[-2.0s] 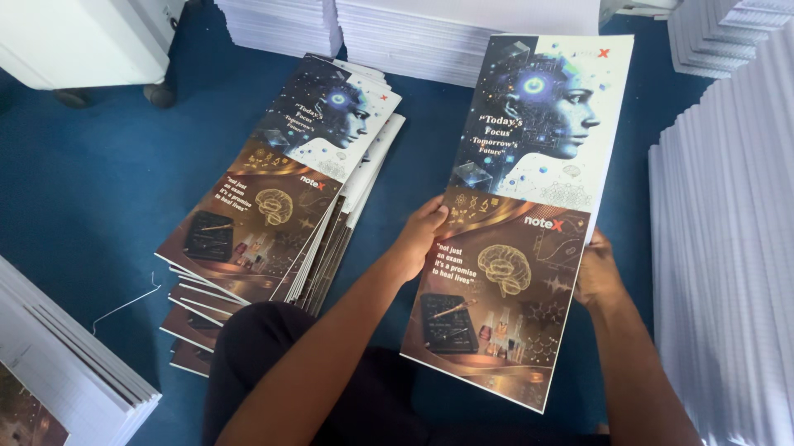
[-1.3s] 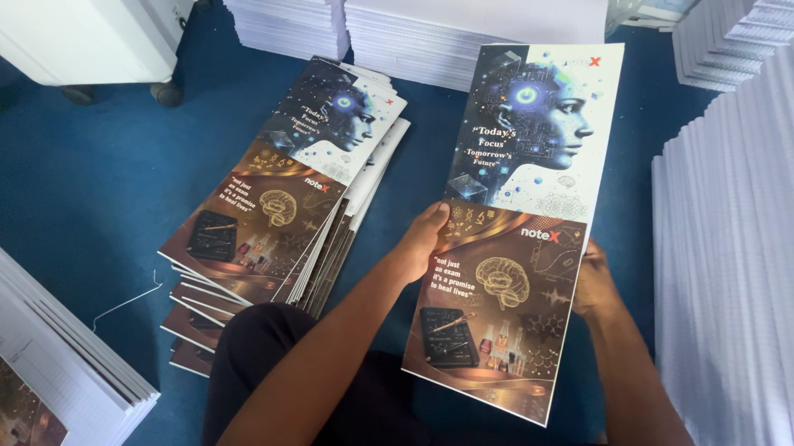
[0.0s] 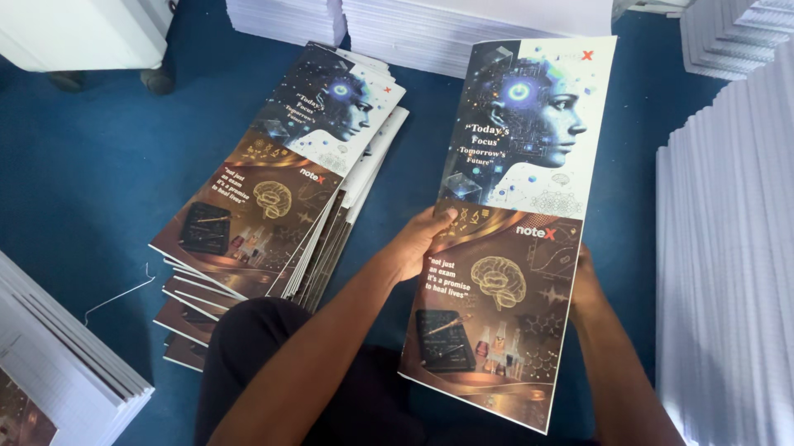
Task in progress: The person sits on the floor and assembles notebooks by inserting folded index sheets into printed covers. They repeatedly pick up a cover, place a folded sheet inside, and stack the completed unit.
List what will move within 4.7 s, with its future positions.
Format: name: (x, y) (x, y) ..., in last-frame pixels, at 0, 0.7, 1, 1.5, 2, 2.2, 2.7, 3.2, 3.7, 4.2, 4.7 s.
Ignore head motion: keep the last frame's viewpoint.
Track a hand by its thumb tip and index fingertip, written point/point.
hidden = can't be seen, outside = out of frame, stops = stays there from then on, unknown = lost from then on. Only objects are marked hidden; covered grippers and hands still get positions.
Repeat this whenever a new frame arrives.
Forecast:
assembled noteX notebook: (510, 216) (496, 234) (507, 238) (470, 209) (325, 186) (215, 168) outside outside outside outside outside
left hand: (453, 212)/(463, 209) (451, 222)/(456, 220) (455, 223)/(462, 221) (411, 182)/(413, 176) (241, 168)/(244, 153) (100, 156)/(109, 149) outside outside outside outside outside
right hand: (562, 251)/(555, 246) (562, 227)/(543, 226) (557, 236)/(550, 220) (523, 207)/(515, 185) (377, 185)/(366, 173) (296, 205)/(286, 191) (116, 278)/(116, 241) outside outside (46, 349)/(36, 332) (36, 350)/(30, 333)

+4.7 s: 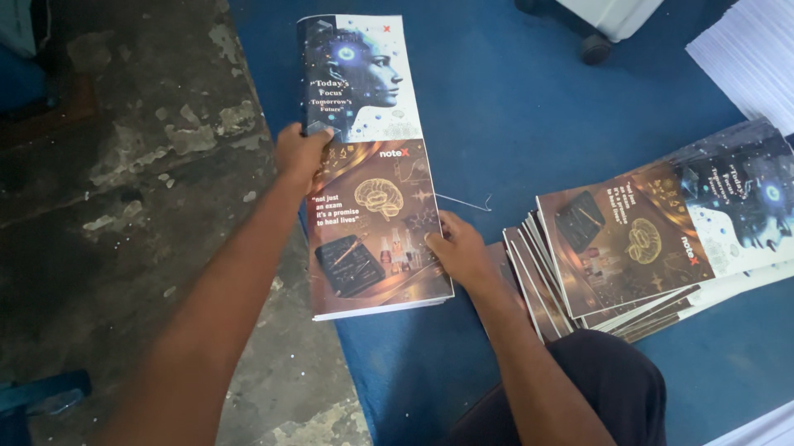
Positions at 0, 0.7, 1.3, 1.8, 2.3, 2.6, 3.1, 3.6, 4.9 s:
assembled noteX notebook: (367, 151) (369, 153) (370, 159) (375, 157) (493, 270) stops
folded index sheet: (774, 432) (774, 432) (774, 432) (774, 432) (774, 432) (774, 432) (774, 432) (774, 432) outside
left hand: (329, 133)/(317, 133) (331, 137)/(302, 119) (344, 148)/(321, 120) (348, 148)/(322, 113) (539, 142)/(548, 119) (702, 210)/(722, 187) outside outside outside
right hand: (430, 237)/(427, 217) (431, 236)/(427, 212) (427, 246)/(442, 227) (434, 245)/(444, 226) (583, 220)/(594, 205) (740, 299)/(755, 282) outside outside outside

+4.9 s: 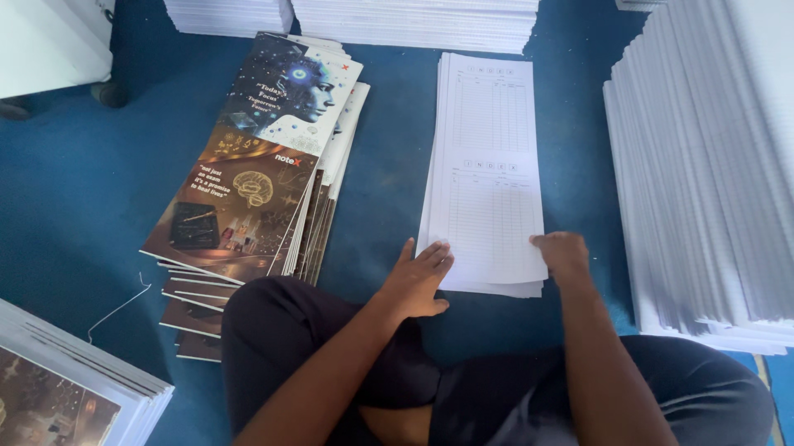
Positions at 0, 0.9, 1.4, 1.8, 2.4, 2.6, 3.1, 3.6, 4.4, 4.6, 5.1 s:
folded index sheet: (491, 168) (492, 166) (498, 164) (494, 167) (494, 166) (492, 166) (492, 163) (483, 175) (474, 169) (473, 174) (468, 180)
left hand: (442, 305)/(449, 256) (482, 264)/(470, 232) (516, 255)/(499, 227) (492, 235)/(483, 244) (497, 238)/(490, 243) (500, 242)/(492, 245) (485, 214)/(490, 218) (391, 189)/(397, 193) (365, 250)/(351, 246) (367, 258)/(355, 252) (367, 271)/(359, 263)
right hand: (533, 240)/(542, 243) (516, 222)/(526, 233) (517, 207)/(519, 218) (522, 220)/(532, 226) (498, 221)/(504, 234) (502, 226)/(498, 229) (511, 220)/(507, 226) (553, 223)/(556, 221) (578, 269)/(576, 272) (575, 272)/(575, 276) (556, 261)/(573, 257)

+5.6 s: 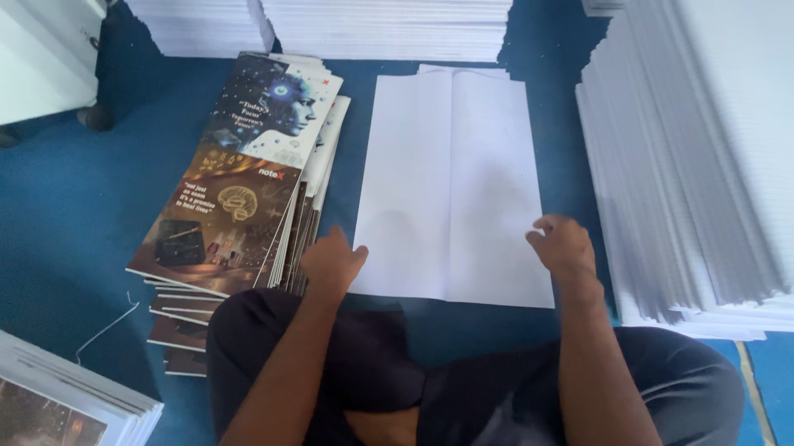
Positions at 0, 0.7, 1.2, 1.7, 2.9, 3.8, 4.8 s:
folded index sheet: (449, 183) (449, 183) (449, 183) (449, 183) (449, 183) (449, 183) (423, 181)
folded bundle of ruled pages: (744, 99) (744, 99) outside outside (748, 140) (654, 115) (512, 157)
left hand: (364, 248)/(340, 241) (493, 205)/(482, 207) (578, 210)/(569, 214) (675, 159)/(683, 190) (667, 228)/(664, 229) (498, 213)/(498, 218) (378, 229)/(348, 204)
right hand: (531, 233)/(541, 223) (737, 146)/(779, 130) (746, 169)/(785, 138) (706, 167)/(744, 143) (742, 150)/outside (698, 91)/(718, 80) (536, 157)/(542, 157)

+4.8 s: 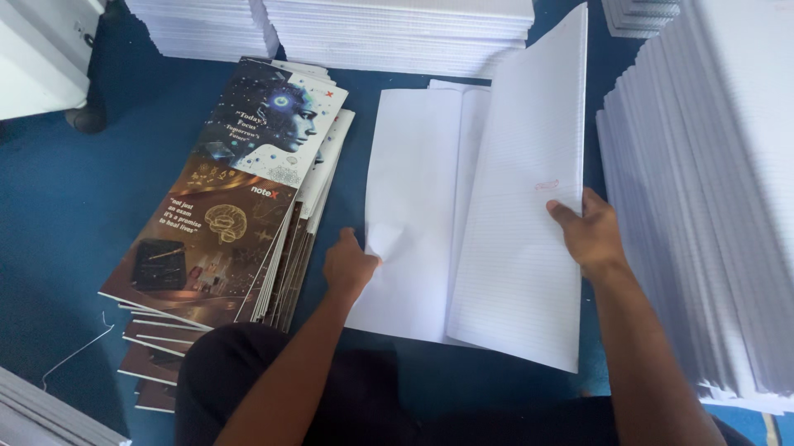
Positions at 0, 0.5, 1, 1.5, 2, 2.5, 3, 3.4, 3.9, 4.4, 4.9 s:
folded index sheet: (428, 211) (428, 209) (428, 203) (476, 213) (468, 198) (476, 202) stops
folded bundle of ruled pages: (526, 204) (519, 203) (499, 204) (522, 192) (532, 192) (489, 200) (484, 199) (482, 202) stops
left hand: (378, 261)/(348, 232) (374, 252)/(370, 229) (400, 247)/(399, 207) (433, 218)/(434, 211) (411, 199)/(418, 203) (417, 199)/(430, 201) (413, 192)/(430, 194) (413, 193)/(429, 194) (413, 192)/(428, 195) (422, 185)/(440, 198) (436, 194)/(441, 204)
right hand: (551, 203)/(557, 201) (545, 205)/(551, 201) (526, 203)/(530, 197) (522, 210)/(524, 196) (520, 207)/(519, 194) (516, 201)/(519, 194) (517, 203)/(512, 197) (512, 205)/(510, 198) (510, 202)/(508, 200) (508, 201)/(506, 199) (504, 201)/(502, 199)

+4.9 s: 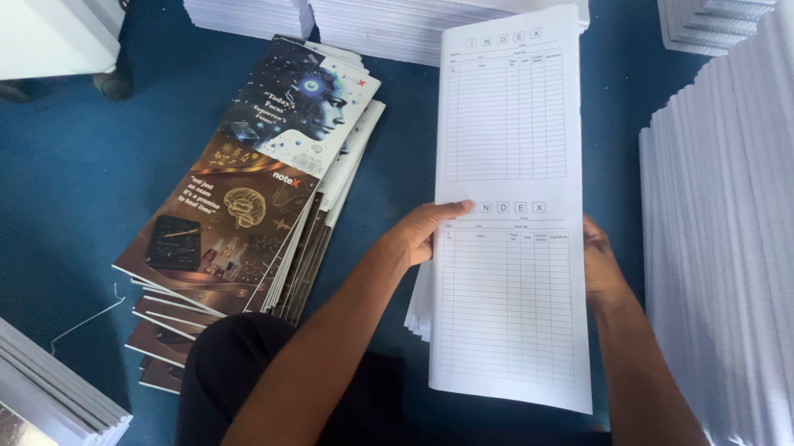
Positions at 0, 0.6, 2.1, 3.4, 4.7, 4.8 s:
folded index sheet: (510, 213) (506, 216) (507, 237) (507, 248) stops
folded bundle of ruled pages: (512, 213) (509, 216) (511, 238) (511, 248) stops
printed noteX cover: (256, 170) (256, 170) (256, 170) (255, 167) (294, 173) (296, 167)
left hand: (470, 203)/(472, 212) (469, 208)/(476, 210) (458, 226)/(458, 218) (309, 210)/(266, 175) (324, 170)/(328, 159) (327, 186)/(326, 170)
right hand: (545, 220)/(540, 216) (553, 221)/(531, 213) (541, 228)/(546, 224) (539, 239)/(548, 237) stops

